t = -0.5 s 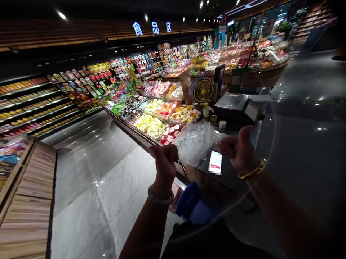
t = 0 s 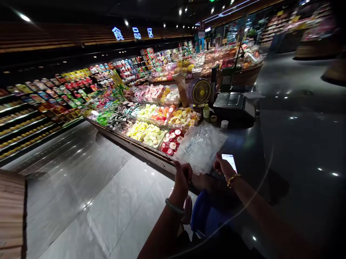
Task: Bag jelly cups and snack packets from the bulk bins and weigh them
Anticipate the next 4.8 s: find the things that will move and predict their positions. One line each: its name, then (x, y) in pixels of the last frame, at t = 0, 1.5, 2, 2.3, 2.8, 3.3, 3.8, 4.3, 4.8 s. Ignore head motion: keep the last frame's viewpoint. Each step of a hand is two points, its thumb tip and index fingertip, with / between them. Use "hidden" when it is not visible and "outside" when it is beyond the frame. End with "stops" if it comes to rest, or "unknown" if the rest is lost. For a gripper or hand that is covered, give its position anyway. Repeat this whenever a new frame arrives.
clear plastic bag: (222, 198) (139, 185) (143, 194) (138, 170) (135, 141) (140, 138) (145, 135) (150, 137) (150, 132)
red jelly cup: hidden hidden hidden (179, 134) (179, 134) (179, 134) (174, 129) (158, 144) hidden
left hand: (174, 161)/(189, 177) (138, 218)/(142, 190) (134, 187)/(133, 189) (132, 160)/(134, 163) (133, 138)/(137, 140) unknown
right hand: (217, 152)/(217, 167) (147, 196)/(148, 199) (148, 178)/(149, 180) (152, 161)/(151, 163) (166, 141)/(168, 139) (171, 132)/(178, 132) (168, 126)/(173, 126) (152, 142)/(155, 139) (174, 136)/(175, 135)

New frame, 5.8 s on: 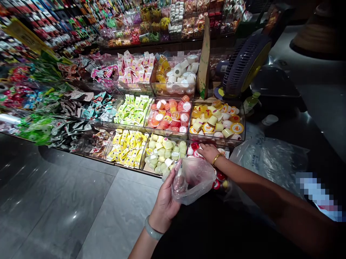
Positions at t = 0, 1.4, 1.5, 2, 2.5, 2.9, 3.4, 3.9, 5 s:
clear plastic bag: (193, 180) (199, 174) (200, 173) (203, 165) (201, 164) (202, 164) (197, 163) (195, 159) (192, 162)
pale yellow jelly cup: hidden (201, 162) (198, 173) hidden hidden hidden hidden hidden hidden
pale yellow jelly cup: hidden hidden hidden hidden hidden (230, 142) (203, 156) hidden hidden
red jelly cup: hidden hidden hidden hidden hidden hidden hidden (214, 153) (195, 162)
left hand: (177, 169)/(181, 165) (190, 160)/(195, 155) (188, 159)/(193, 152) (184, 156)/(188, 148) (183, 156)/(187, 149) (186, 156)/(189, 148) (184, 154)/(186, 146) (178, 151)/(181, 144) (183, 153)/(185, 146)
right hand: (203, 155)/(198, 152) (202, 179)/(196, 175) (201, 180)/(198, 169) (228, 152)/(224, 151) (222, 154)/(220, 156) (238, 144)/(237, 145) (212, 152)/(207, 149) (214, 157)/(215, 152) (195, 166)/(194, 155)

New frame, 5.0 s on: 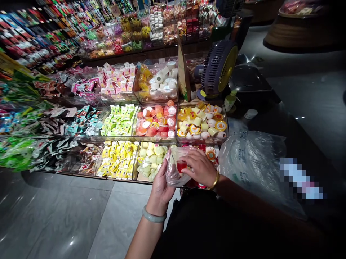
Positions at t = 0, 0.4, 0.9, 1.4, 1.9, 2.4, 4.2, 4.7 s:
red jelly cup: hidden hidden hidden (204, 148) (185, 155) (183, 167) (179, 167) hidden
right hand: (182, 170)/(180, 159) (206, 148)/(203, 145) (197, 151)/(200, 148) (203, 148)/(200, 145) (188, 167)/(182, 160) (189, 175)/(185, 166) unknown

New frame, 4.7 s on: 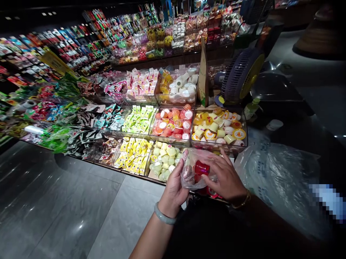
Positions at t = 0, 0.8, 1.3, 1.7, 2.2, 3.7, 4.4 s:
clear plastic bag: (196, 170) (199, 162) (195, 161) (197, 164) (201, 164) (197, 163) (197, 166)
red jelly cup: hidden hidden hidden (230, 172) (227, 154) (201, 166) hidden
left hand: (184, 159)/(188, 151) (182, 152)/(186, 145) (179, 154)/(183, 147) (183, 156)/(186, 149) (188, 155)/(190, 148) (183, 156)/(185, 149) (187, 157)/(189, 150)
right hand: (204, 174)/(201, 161) (226, 159)/(219, 159) (229, 176)/(227, 174) (226, 180)/(226, 176) (223, 159)/(224, 148) (222, 173)/(221, 175) (213, 157)/(211, 159)

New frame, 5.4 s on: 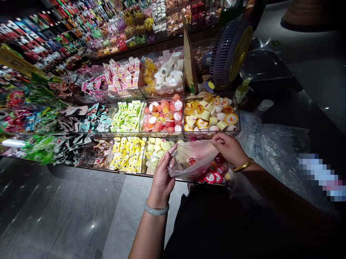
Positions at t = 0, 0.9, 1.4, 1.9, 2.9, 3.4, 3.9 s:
red jelly cup: hidden hidden hidden hidden hidden (200, 177) (217, 170)
right hand: (211, 141)/(212, 143) (219, 152)/(216, 153) (209, 174)/(210, 173) (213, 171)/(213, 173) (219, 158)/(218, 158) (202, 184)/(198, 178) (216, 169)/(214, 164)

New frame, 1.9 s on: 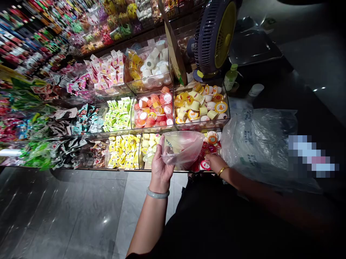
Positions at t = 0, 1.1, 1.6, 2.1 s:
red jelly cup: hidden hidden (194, 167) (208, 159)
right hand: (206, 160)/(206, 162) (206, 147)/(206, 148) (196, 174)/(192, 168) (207, 158)/(206, 154)

